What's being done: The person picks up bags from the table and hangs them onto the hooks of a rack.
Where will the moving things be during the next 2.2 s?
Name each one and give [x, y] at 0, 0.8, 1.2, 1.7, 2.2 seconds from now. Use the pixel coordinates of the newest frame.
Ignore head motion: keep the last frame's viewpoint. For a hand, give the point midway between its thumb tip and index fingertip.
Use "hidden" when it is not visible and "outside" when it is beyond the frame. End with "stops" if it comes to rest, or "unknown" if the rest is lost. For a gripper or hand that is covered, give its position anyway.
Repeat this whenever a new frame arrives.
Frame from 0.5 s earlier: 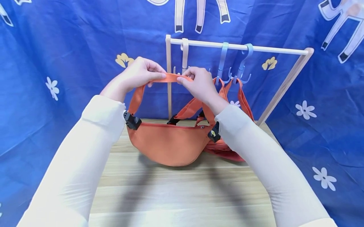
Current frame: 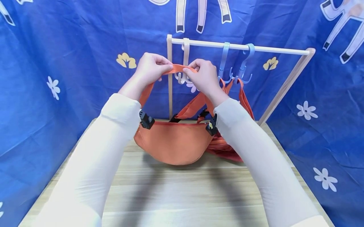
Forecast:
orange waist bag: [174, 142] [176, 147] stops
left hand: [163, 65] [164, 73] [163, 79] [161, 81] [153, 86]
right hand: [176, 69] [176, 77] [174, 81] [177, 80] [184, 86]

